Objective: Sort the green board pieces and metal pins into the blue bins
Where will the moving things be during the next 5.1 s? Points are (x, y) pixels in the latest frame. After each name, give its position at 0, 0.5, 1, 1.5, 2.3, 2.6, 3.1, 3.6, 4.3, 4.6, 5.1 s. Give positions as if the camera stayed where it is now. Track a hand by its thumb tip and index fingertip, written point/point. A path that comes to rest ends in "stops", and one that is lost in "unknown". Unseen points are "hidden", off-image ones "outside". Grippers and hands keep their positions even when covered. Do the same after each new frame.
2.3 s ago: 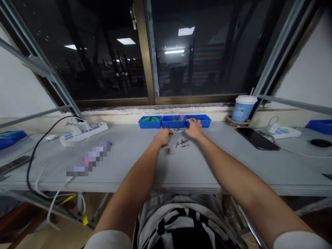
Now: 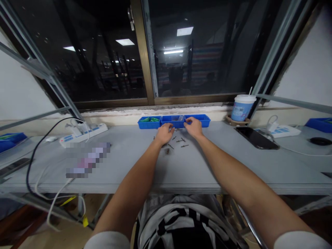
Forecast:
small bunch of metal pins: hidden hidden hidden hidden (180, 141) (180, 140) (180, 139) (178, 136) (177, 126) (178, 126) hidden
left hand: (174, 128)/(174, 126) (170, 135)/(174, 131) (171, 137)/(173, 139) (174, 129)/(174, 132) (167, 134)/(170, 130) (169, 134)/(171, 131) (170, 134)/(172, 133) (173, 133)/(174, 132) (174, 128)/(175, 130) (174, 127)/(175, 129) (168, 130)/(171, 127)
right hand: (185, 123)/(185, 121) (184, 127)/(184, 120) (177, 137)/(174, 135) (176, 129)/(176, 130) (187, 126)/(189, 119) (182, 139)/(184, 139) (180, 134)/(181, 135) (179, 137)/(180, 138) (177, 123)/(178, 129) (176, 126)/(178, 126) (191, 129)/(191, 119)

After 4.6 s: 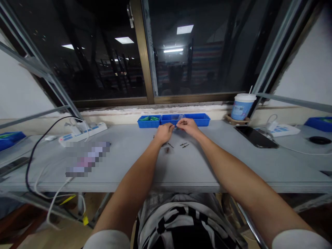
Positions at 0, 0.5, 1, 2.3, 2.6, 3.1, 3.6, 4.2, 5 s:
dark metal pins: (185, 145) (185, 145) (185, 145) (177, 126) (177, 125) (182, 121) hidden hidden hidden
left hand: (174, 126)/(174, 128) (168, 129)/(170, 126) (170, 130)/(171, 129) (174, 128)/(175, 127) (173, 125)/(173, 129) (171, 128)/(172, 129) (175, 136)/(175, 134) (174, 136)/(174, 138) (174, 129)/(175, 130)
right hand: (176, 125)/(177, 125) (191, 128)/(191, 118) (181, 142)/(179, 139) (176, 125)/(177, 125) (175, 123)/(176, 124) (179, 127)/(179, 122) (186, 130)/(189, 118) (181, 127)/(181, 120) (176, 130)/(176, 132)

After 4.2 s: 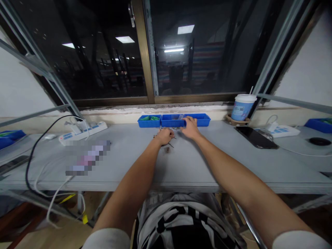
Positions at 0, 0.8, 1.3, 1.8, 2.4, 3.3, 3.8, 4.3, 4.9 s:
small bunch of metal pins: hidden (175, 129) (176, 126) (180, 125) hidden hidden hidden hidden hidden
left hand: (174, 136)/(174, 138) (174, 128)/(175, 129) (174, 126)/(174, 128) (174, 127)/(173, 128) (173, 136)/(173, 135) (167, 136)/(171, 136) (171, 136)/(172, 138) (172, 134)/(173, 133) (173, 127)/(174, 127)
right hand: (181, 127)/(182, 120) (176, 130)/(176, 131) (177, 124)/(178, 130) (179, 124)/(179, 124) (190, 129)/(194, 117) (176, 136)/(174, 135) (173, 137)/(173, 138) (173, 136)/(174, 138) (177, 124)/(179, 131)

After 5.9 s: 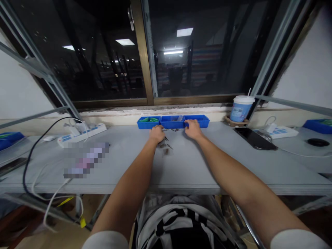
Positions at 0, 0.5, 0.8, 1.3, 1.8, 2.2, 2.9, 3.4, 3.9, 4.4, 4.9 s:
small bunch of metal pins: hidden hidden hidden (171, 131) (173, 130) (176, 126) hidden hidden hidden hidden hidden
small bunch of metal pins: hidden hidden hidden hidden hidden hidden (175, 139) (175, 139) (178, 136) (175, 131) (175, 129)
left hand: (161, 131)/(164, 129) (165, 134)/(164, 130) (169, 134)/(168, 131) (168, 130)/(172, 129) (173, 132)/(174, 130) (173, 129)/(173, 132) (168, 130)/(169, 130) (167, 132)/(168, 132) (169, 133)/(170, 132) (173, 134)/(175, 132) (171, 129)/(173, 132)
right hand: (187, 128)/(184, 123) (177, 133)/(174, 129) (176, 134)/(172, 135) (175, 133)/(173, 134) (172, 130)/(174, 130) (174, 125)/(175, 126) (191, 125)/(192, 118) (180, 133)/(181, 133) (179, 138)/(179, 139) (176, 134)/(176, 134) (174, 131)/(176, 130)

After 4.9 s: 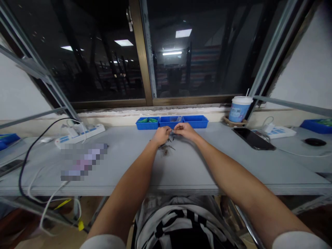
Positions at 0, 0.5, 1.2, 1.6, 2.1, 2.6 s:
small bunch of metal pins: (174, 130) (183, 124) hidden hidden hidden hidden
small bunch of metal pins: hidden hidden hidden (174, 135) (174, 128) (172, 128)
left hand: (170, 130)/(172, 133) (167, 128)/(170, 126) (165, 132)/(168, 130) (167, 134)/(169, 132) (172, 131)/(174, 129) (170, 129)/(171, 131)
right hand: (173, 132)/(175, 131) (182, 127)/(181, 124) (181, 131)/(178, 128) (175, 135)/(174, 136) (175, 127)/(175, 131) (172, 128)/(174, 129)

